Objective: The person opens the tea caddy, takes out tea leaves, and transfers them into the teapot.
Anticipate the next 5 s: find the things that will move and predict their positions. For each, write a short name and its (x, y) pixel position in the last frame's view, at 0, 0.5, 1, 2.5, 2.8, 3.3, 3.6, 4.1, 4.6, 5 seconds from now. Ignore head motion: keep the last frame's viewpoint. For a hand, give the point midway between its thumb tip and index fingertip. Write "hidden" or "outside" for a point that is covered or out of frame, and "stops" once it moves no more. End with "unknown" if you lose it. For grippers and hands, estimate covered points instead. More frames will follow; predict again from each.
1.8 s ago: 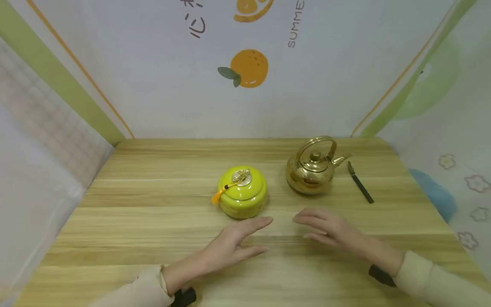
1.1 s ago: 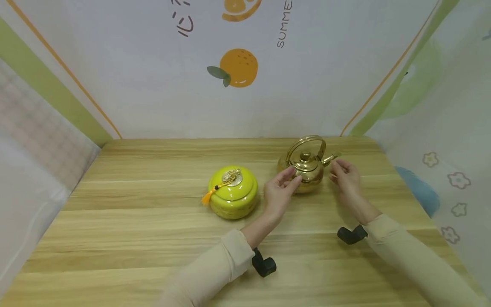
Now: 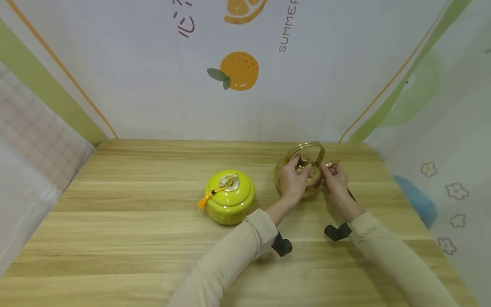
gold teapot lid: (305, 165) (304, 164) (305, 165) (301, 214) (297, 221) stops
left hand: (303, 159) (302, 156) (303, 156) (301, 207) (296, 215) (296, 219) (296, 220) (283, 215) (233, 187) (223, 180)
right hand: (322, 165) (321, 165) (322, 165) (322, 165) (322, 165) (322, 165) (322, 166) (333, 171) (281, 179) (253, 187)

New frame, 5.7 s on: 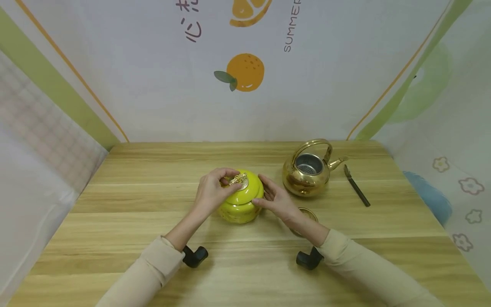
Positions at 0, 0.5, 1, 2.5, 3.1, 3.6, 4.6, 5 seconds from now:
yellow tea caddy lid with tassel: (239, 186) (240, 186) (241, 186) (236, 184) (197, 198) (180, 214) (181, 225) (183, 225)
left hand: (237, 181) (236, 179) (236, 179) (227, 175) (189, 188) (173, 206) (176, 219) (175, 221)

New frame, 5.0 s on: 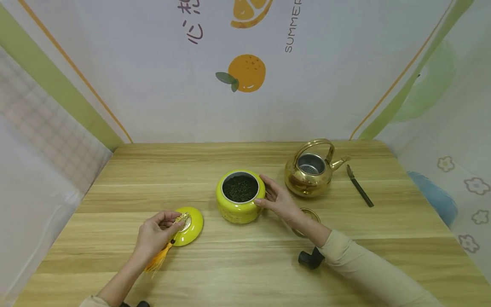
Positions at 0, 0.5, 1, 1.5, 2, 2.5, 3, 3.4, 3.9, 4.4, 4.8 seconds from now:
left hand: (178, 221) (178, 215) (189, 201) (207, 194) (218, 189) (221, 190) (224, 190) stops

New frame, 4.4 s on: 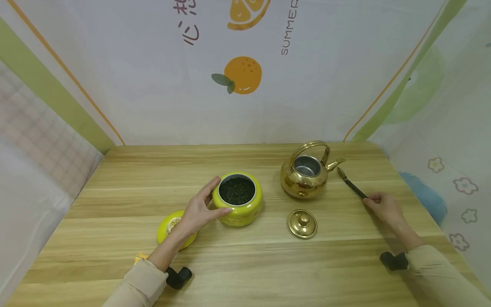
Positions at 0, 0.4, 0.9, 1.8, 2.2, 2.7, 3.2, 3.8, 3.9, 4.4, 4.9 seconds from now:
dark long-handled tea scoop: (354, 187) (359, 185) (375, 180) (350, 161) (299, 173) (265, 183) (258, 187) (257, 189) (257, 189) (255, 189) (251, 191)
right hand: (364, 201) (370, 196) (388, 183) (370, 165) (315, 173) (276, 178) (266, 181) (259, 184) (258, 184) (254, 187) (248, 193)

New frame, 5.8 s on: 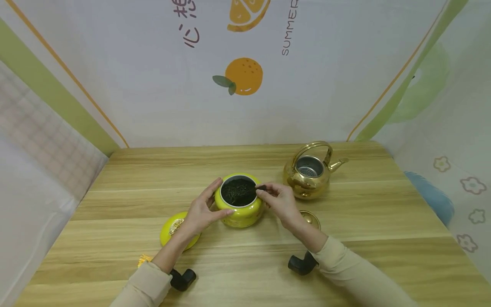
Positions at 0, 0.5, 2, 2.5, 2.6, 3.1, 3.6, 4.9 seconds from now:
dark long-handled tea scoop: (252, 190) (252, 192) (312, 172) (341, 171) (341, 171) (341, 169) (336, 168) (326, 168)
right hand: (253, 191) (260, 189) (333, 173) (362, 172) (364, 172) (361, 170) (355, 168) (337, 163)

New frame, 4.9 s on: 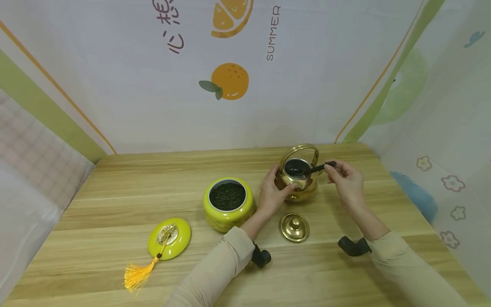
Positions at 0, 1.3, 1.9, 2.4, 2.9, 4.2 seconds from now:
dark long-handled tea scoop: (313, 170) (326, 171) (274, 181) (250, 190) (243, 192) (241, 193)
left hand: (283, 174) (281, 183) (212, 192) (211, 199) unknown
right hand: (323, 165) (344, 170) (289, 177) (258, 185) (247, 188) (238, 195)

